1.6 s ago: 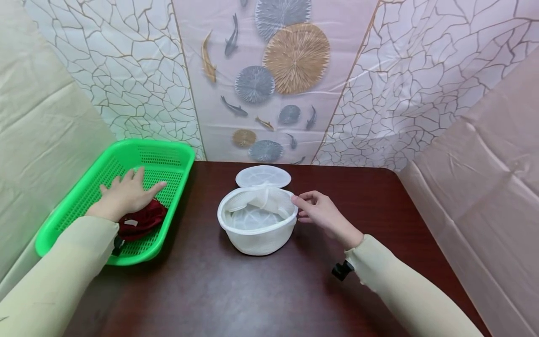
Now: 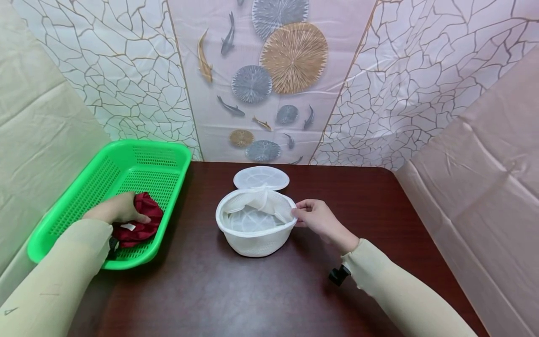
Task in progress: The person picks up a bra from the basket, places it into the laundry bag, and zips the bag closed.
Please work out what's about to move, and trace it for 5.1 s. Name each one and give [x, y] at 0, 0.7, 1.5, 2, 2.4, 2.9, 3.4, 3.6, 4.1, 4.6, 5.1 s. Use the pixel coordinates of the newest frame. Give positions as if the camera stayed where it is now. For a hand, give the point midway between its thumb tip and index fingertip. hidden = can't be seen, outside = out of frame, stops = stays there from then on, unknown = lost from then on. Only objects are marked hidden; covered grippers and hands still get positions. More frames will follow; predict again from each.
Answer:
dark red bra: [140, 221] [142, 211] [153, 178] [181, 180] [215, 185] [245, 192] [256, 197] [260, 202] [262, 217] [254, 217] [256, 215]
round white mesh laundry bag: [256, 221] [257, 221] [256, 220] [257, 220] [258, 221] [259, 225] [259, 229] stops
left hand: [151, 212] [149, 192] [152, 165] [182, 164] [216, 170] [244, 174] [254, 181] [259, 187] [264, 207] [253, 208] [253, 199]

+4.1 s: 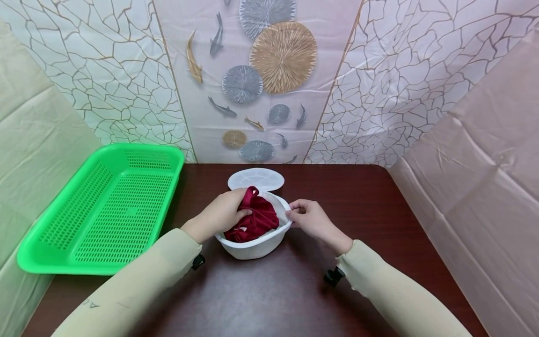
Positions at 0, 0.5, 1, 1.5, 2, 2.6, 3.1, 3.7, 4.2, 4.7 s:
left hand: [257, 207] [247, 209] [246, 200] [236, 194] [231, 193] [230, 196] [234, 176] stops

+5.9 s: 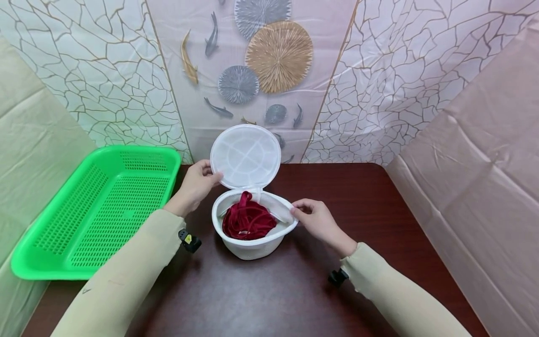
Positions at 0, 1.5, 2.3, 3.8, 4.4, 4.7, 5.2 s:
round white mesh laundry bag: [253, 221] [254, 223] [254, 220] [255, 220] [254, 222] [255, 227] [258, 231]
left hand: [227, 170] [230, 184] [230, 206] [239, 190] [244, 193] [248, 200] [251, 203]
right hand: [296, 209] [295, 208] [295, 205] [292, 205] [292, 209] [291, 210] [288, 200]

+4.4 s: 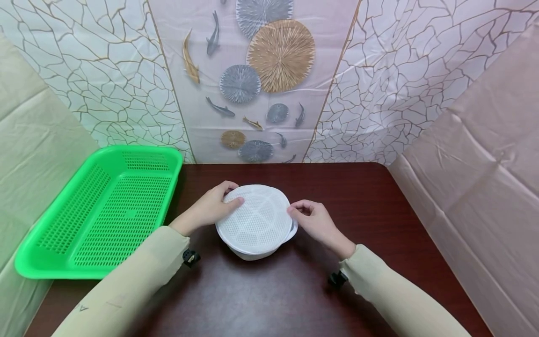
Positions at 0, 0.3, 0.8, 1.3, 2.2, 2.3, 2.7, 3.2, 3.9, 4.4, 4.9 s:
round white mesh laundry bag: [256, 222] [257, 227] [259, 231] [258, 235] [255, 237] [254, 237] [253, 239] stops
left hand: [246, 193] [249, 200] [253, 202] [257, 208] [257, 202] [259, 200] stops
right hand: [294, 209] [293, 210] [289, 200] [276, 200] [277, 199] [275, 197] [273, 197] [274, 200] [279, 203] [276, 202] [271, 200]

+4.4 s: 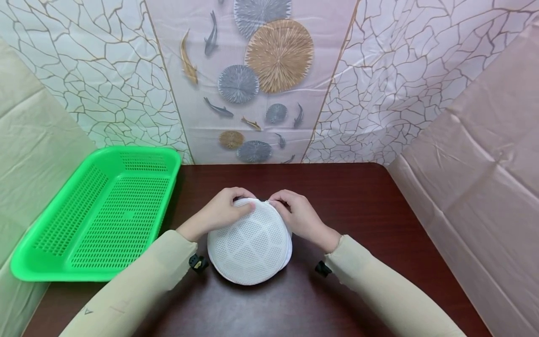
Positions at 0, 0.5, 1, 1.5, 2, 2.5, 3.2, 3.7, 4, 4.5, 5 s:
round white mesh laundry bag: [250, 241] [248, 241] [248, 242] [247, 240] [247, 242] [245, 239] [243, 236] [243, 235] [242, 234] [243, 231] [250, 237]

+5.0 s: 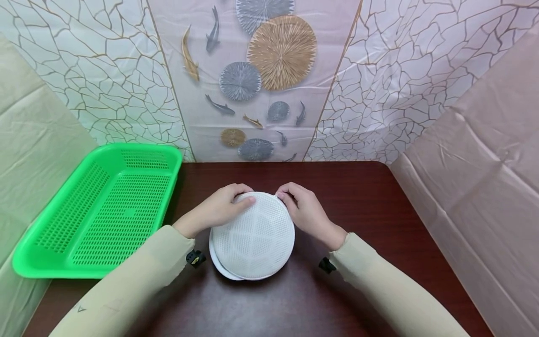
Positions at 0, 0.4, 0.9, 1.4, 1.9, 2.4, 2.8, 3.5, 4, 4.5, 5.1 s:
left hand: [260, 197] [256, 201] [254, 199] [249, 195] [247, 189] [259, 189] [265, 196] [262, 195] [261, 193] stops

